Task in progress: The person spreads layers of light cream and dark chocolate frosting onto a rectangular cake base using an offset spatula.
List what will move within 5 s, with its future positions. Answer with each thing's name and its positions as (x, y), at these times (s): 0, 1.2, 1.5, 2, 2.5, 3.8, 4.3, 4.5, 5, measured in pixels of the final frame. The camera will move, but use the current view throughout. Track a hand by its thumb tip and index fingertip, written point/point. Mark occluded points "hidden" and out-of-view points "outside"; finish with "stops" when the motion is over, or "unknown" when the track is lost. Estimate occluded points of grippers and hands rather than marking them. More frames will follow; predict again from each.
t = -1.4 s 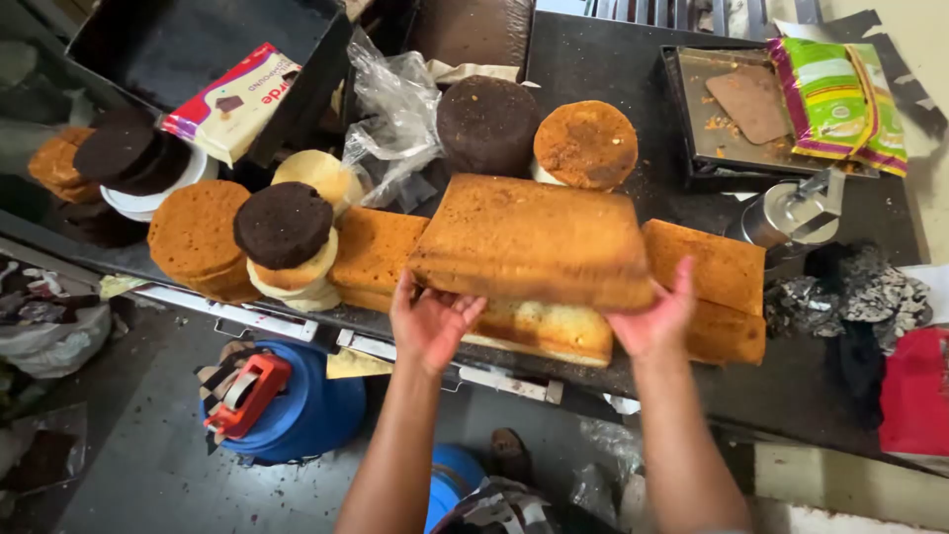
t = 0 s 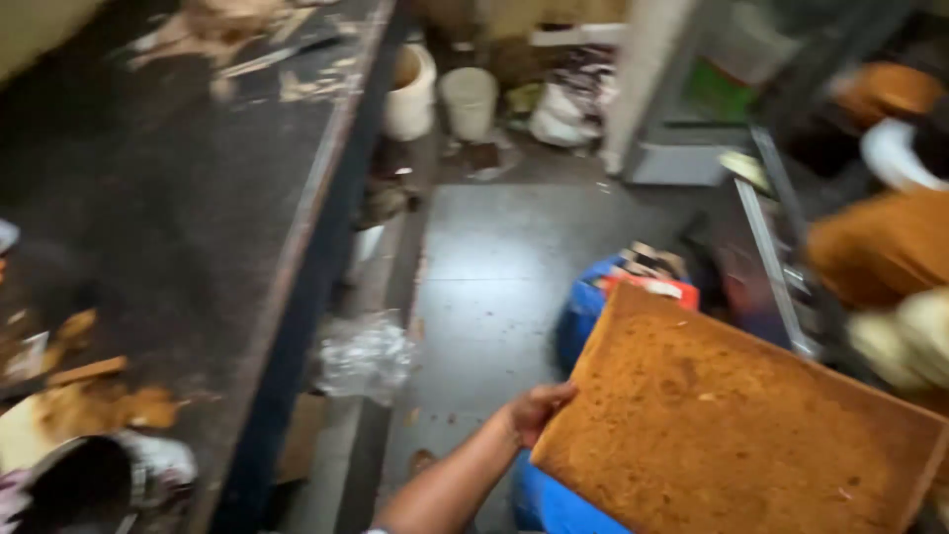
rectangular golden sponge cake: (734, 430) (399, 106) (377, 107) (377, 107) (377, 107) (352, 142) (357, 150) (373, 160) (384, 146)
left hand: (572, 386)/(606, 398) (390, 227)/(371, 265) (419, 208)/(387, 245) (383, 115)/(309, 135) outside (363, 140)/(343, 205) (364, 149)/(351, 197) (387, 156)/(373, 183) (387, 131)/(385, 168)
right hand: (723, 402)/(704, 407) (336, 100)/(287, 62) (354, 160)/(346, 145) (352, 193)/(320, 179) outside outside outside outside outside

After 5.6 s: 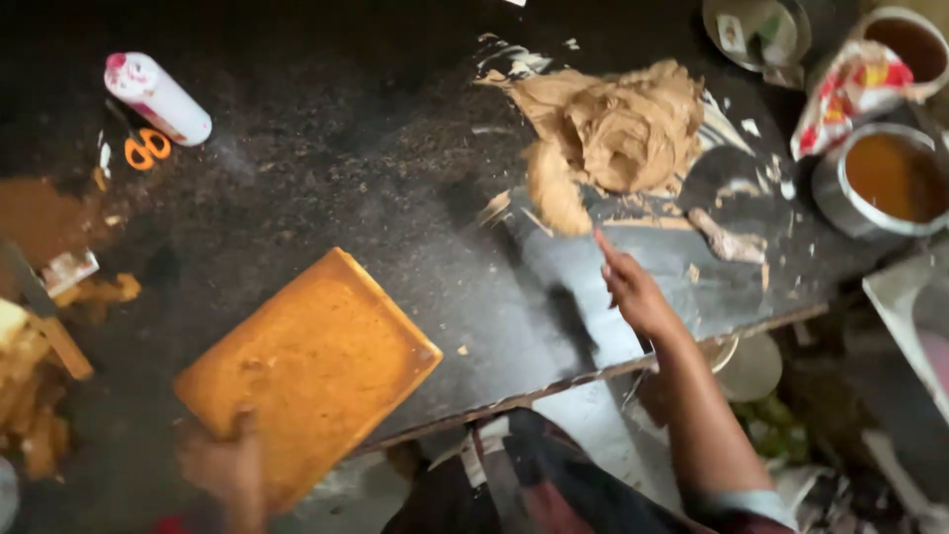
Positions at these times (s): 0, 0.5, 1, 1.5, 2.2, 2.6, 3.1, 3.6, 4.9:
rectangular golden sponge cake: (308, 374) (293, 362) (319, 371) (314, 367) (300, 374) (300, 370) (296, 363) (298, 372) (310, 365)
black-handled metal spatula: (596, 249) (664, 291) (631, 213) (584, 282) (584, 326) (607, 291) (594, 285) (592, 303) (683, 281)
left hand: (244, 408)/(181, 418) (409, 338)/(371, 296) (440, 336)/(395, 291) (449, 347)/(422, 317) (423, 353)/(379, 311) (427, 340)/(384, 302) (427, 337)/(384, 299) (424, 343)/(382, 305) (435, 340)/(391, 300)
right hand: (601, 272)/(596, 239) (679, 328)/(683, 317) (633, 216)/(634, 215) (605, 315)/(591, 283) (589, 332)/(596, 326) (612, 314)/(616, 311) (577, 288)/(574, 289) (576, 322)/(576, 312) (704, 331)/(701, 278)

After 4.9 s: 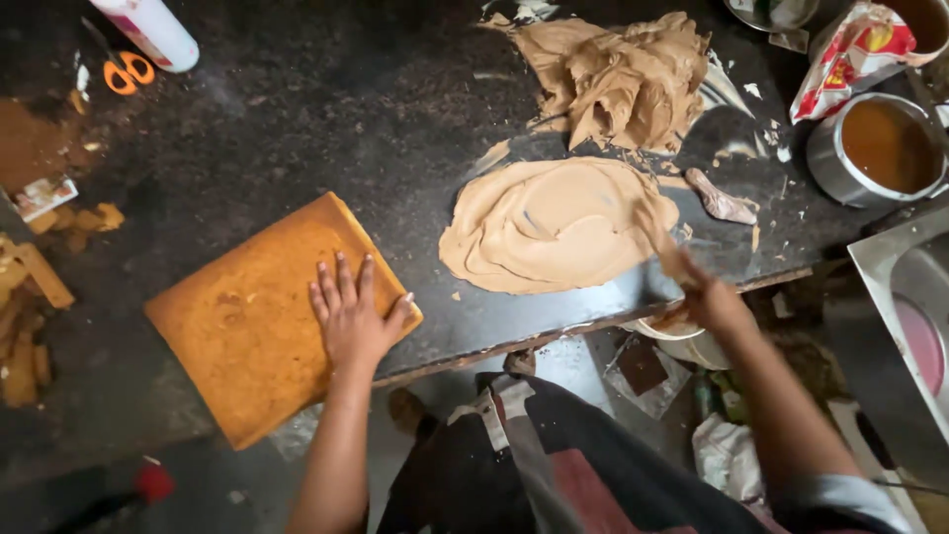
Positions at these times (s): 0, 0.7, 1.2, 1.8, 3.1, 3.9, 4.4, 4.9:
black-handled metal spatula: (667, 255) (565, 233) (529, 218) (571, 268) (564, 343) (589, 291) (522, 301) (512, 337)
left hand: (409, 299)/(365, 256) (390, 296)/(346, 255) (400, 296)/(352, 257) (408, 343)/(368, 313) (425, 396)/(388, 371) (432, 402)/(399, 373) (385, 405)/(342, 384) (365, 438)/(321, 424)
right hand: (683, 305)/(685, 251) (586, 256)/(571, 235) (537, 229)/(545, 220) (608, 295)/(576, 269) (581, 351)/(573, 354) (616, 317)/(614, 307) (544, 322)/(531, 285) (533, 354)/(513, 314)

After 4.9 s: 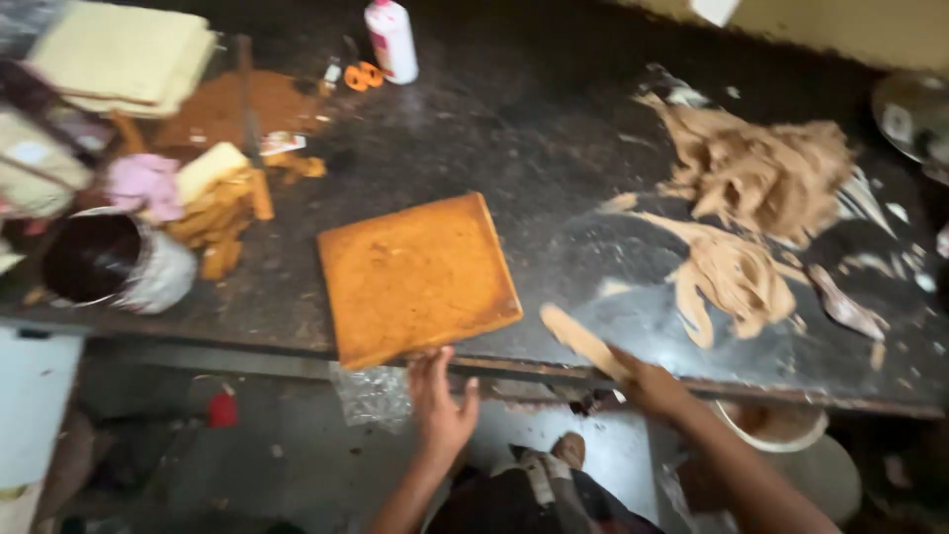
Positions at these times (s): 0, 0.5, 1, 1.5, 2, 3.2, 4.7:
black-handled metal spatula: (605, 360) (655, 341) (804, 390) (643, 315) (648, 346) (705, 331) (839, 416)
left hand: (471, 380)/(445, 351) (606, 394)/(594, 368) (700, 431)/(669, 421) (598, 385)/(585, 409) (575, 424)/(573, 424) (656, 384)/(631, 371) (717, 446)/(690, 418)
right hand: (622, 382)/(611, 340) (679, 358)/(671, 361) (780, 273)/(781, 264) (619, 344)/(617, 337) (760, 251)/(766, 235) (749, 323)/(765, 310) (790, 290)/(789, 276)

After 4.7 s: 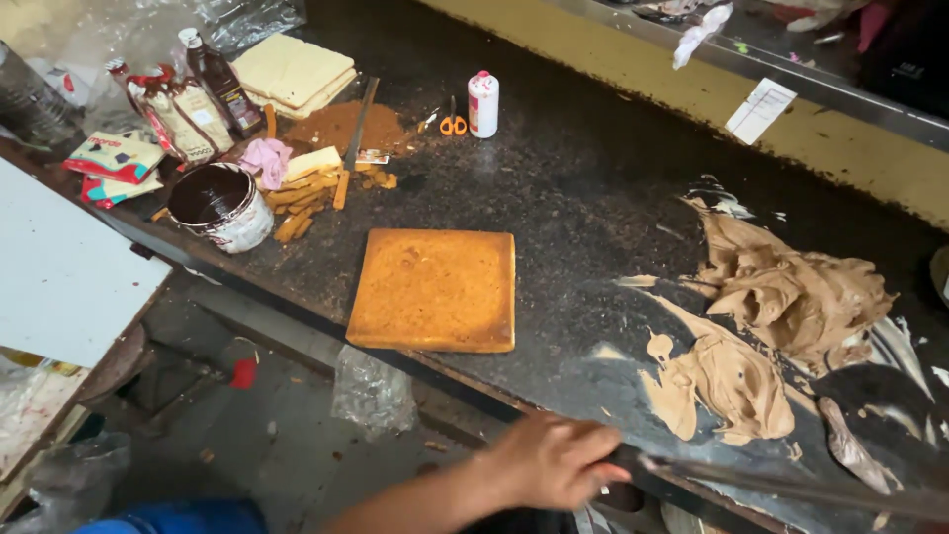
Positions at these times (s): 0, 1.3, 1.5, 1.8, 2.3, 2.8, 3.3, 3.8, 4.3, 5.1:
black-handled metal spatula: (734, 479) (715, 427) (752, 467) (763, 489) (638, 405) (554, 308) (495, 305) (483, 321) (713, 442) (615, 388)
left hand: (617, 475)/(605, 446) (607, 444)/(596, 384) (592, 432)/(582, 377) (567, 413)/(556, 364) (464, 369)/(447, 333) (388, 322)/(385, 304) (353, 308)/(358, 293) (357, 304)/(365, 289) (389, 318)/(396, 296) (430, 300)/(424, 272)
right hand: (770, 393)/(774, 381) (713, 462)/(713, 456) (753, 492)/(762, 472) (764, 502)/(769, 483) (648, 420)/(642, 404) (550, 337)/(553, 328) (488, 334)/(492, 325) (494, 351)/(497, 340) (690, 457)/(712, 460) (626, 398)/(616, 400)

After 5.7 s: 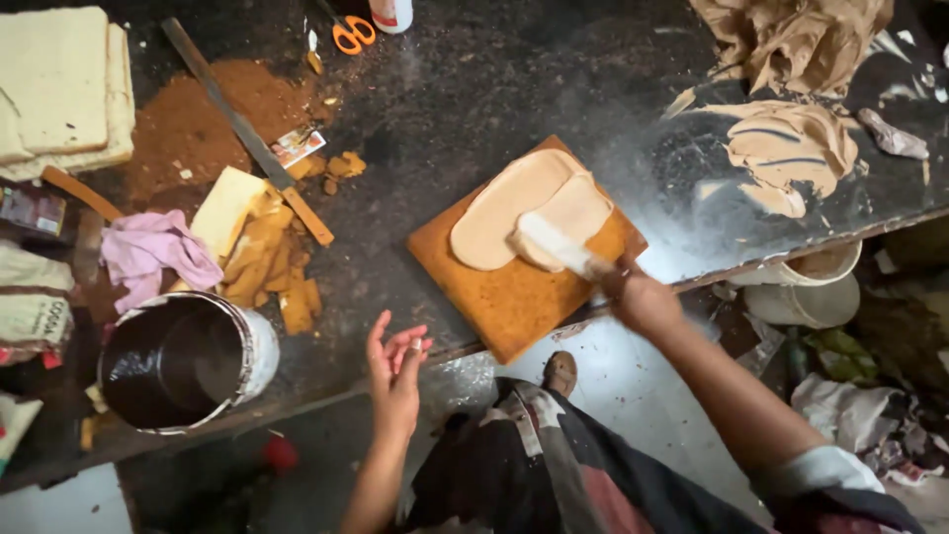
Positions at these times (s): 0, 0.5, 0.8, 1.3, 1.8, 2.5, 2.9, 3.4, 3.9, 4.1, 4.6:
rectangular golden sponge cake: (526, 248) (526, 248) (526, 248) (499, 252) (530, 231) stops
black-handled metal spatula: (575, 258) (545, 280) (654, 229) (619, 184) (777, 226) (781, 148) (708, 198) (721, 239) (779, 239) (767, 229) (638, 260)
left hand: (413, 341)/(388, 312) (408, 341)/(388, 309) (414, 309)/(390, 282) (415, 318)/(400, 308) (517, 303)/(469, 304) (588, 258)/(544, 245) (562, 273)/(514, 266) (504, 285)/(466, 268) (510, 298)/(471, 282) (504, 314)/(461, 303) (473, 360)/(428, 354)
right hand: (611, 279)/(617, 255) (562, 307)/(561, 302) (647, 274)/(654, 257) (605, 205)/(611, 181) (777, 260)/(785, 236) (784, 178)/(778, 152) (723, 211)/(702, 186) (742, 267)/(739, 257) (798, 269)/(785, 258) (786, 256)/(780, 255) (673, 288)/(666, 275)

